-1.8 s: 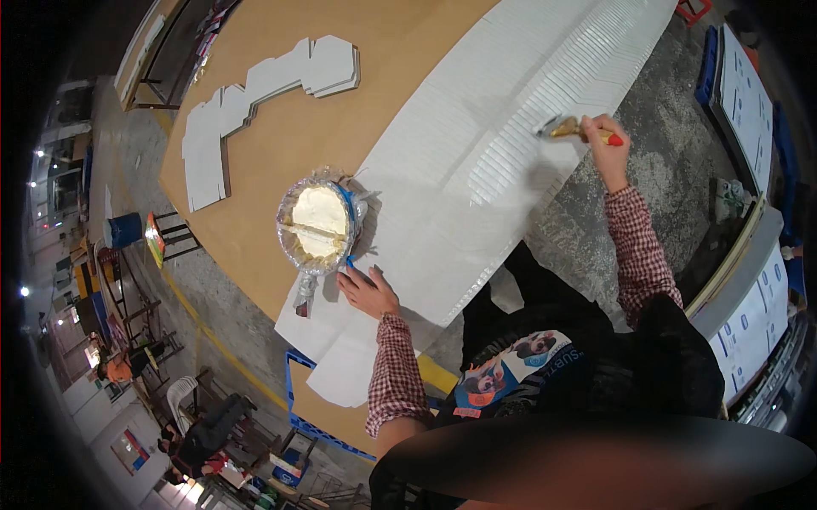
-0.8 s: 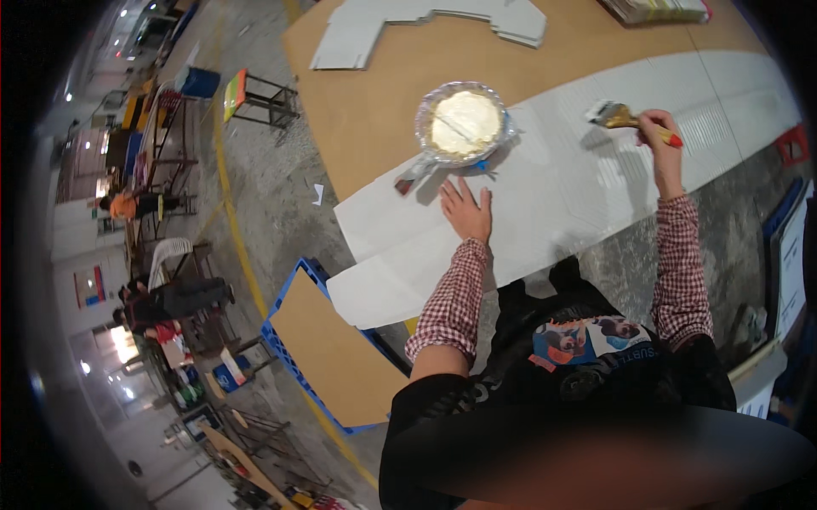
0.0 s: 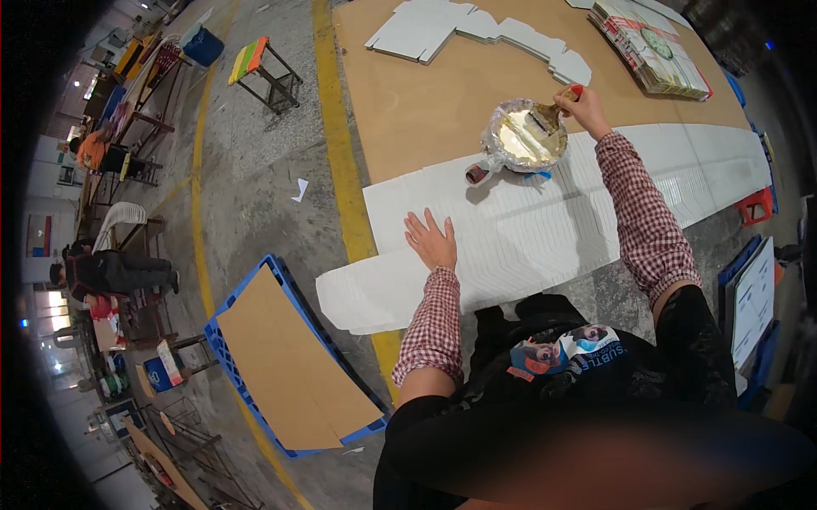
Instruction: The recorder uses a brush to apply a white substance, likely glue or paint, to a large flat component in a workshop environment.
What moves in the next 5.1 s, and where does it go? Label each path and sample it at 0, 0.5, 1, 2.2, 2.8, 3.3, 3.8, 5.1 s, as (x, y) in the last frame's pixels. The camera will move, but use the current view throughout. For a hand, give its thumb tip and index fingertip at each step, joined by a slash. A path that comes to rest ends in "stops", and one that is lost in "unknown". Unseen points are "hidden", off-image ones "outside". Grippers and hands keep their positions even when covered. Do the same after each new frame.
paintbrush with yellow and red handle: (554, 108) (553, 110) (657, 161) (581, 235) (630, 222) (639, 225) (644, 231) (659, 206)
left hand: (447, 221)/(425, 210) (449, 221)/(425, 211) (438, 224)/(416, 213) (442, 227)/(414, 214) stops
right hand: (553, 98)/(556, 99) (553, 90)/(557, 94) (675, 170)/(669, 167) (591, 233)/(592, 235) (634, 222)/(635, 227) (644, 219)/(645, 226) (645, 229)/(646, 232) (654, 212)/(655, 217)

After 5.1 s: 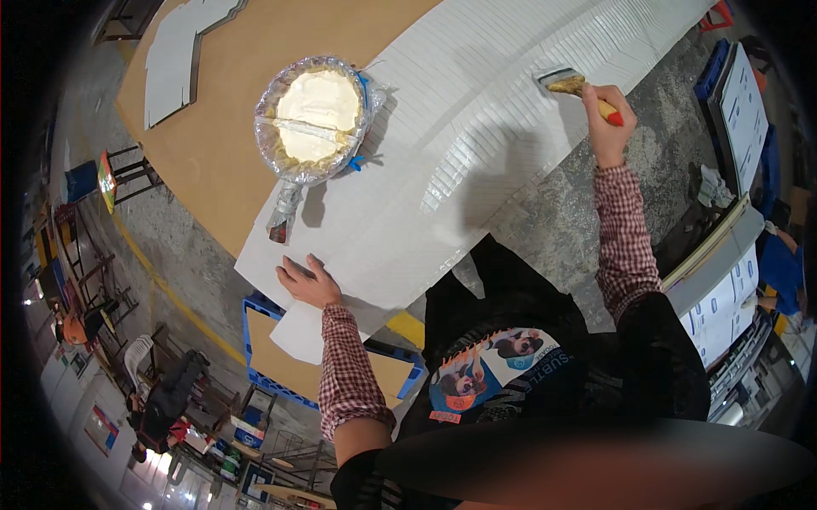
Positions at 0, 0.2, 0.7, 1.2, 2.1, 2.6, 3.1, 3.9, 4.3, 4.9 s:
paintbrush with yellow and red handle: (578, 89) (534, 138) (546, 114) (529, 122) (444, 207) (466, 221) (518, 193) (557, 154) (566, 139) (509, 174)
right hand: (572, 102)/(576, 109) (551, 115)/(555, 119) (549, 112)/(553, 115) (530, 127)/(533, 130) (452, 207)/(458, 208) (475, 213)/(481, 212) (519, 189)/(524, 192) (559, 152)/(564, 157) (570, 134)/(574, 140) (506, 187)/(513, 187)

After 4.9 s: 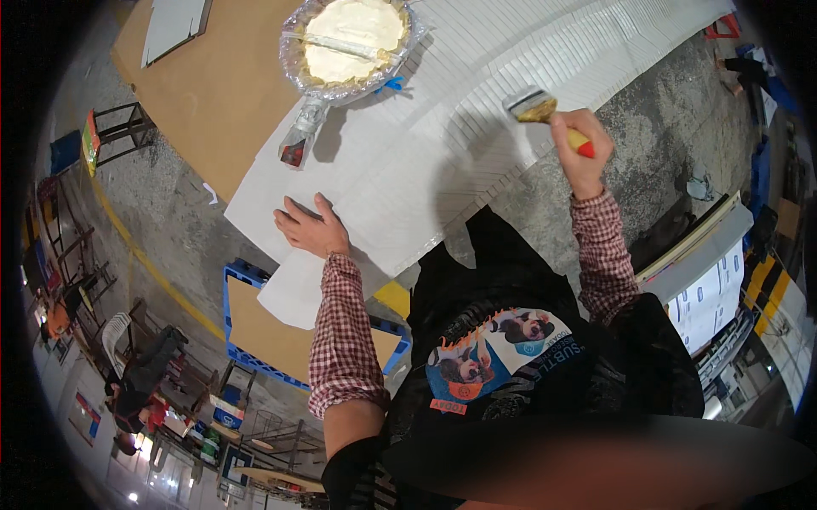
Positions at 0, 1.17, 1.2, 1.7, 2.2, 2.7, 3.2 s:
paintbrush with yellow and red handle: (550, 117) (550, 86) (552, 82) (509, 109) (464, 149) outside outside
right hand: (546, 129)/(552, 131) (556, 88)/(561, 96) (554, 84)/(559, 92) (510, 114)/(514, 117) (469, 149)/(474, 149) outside outside

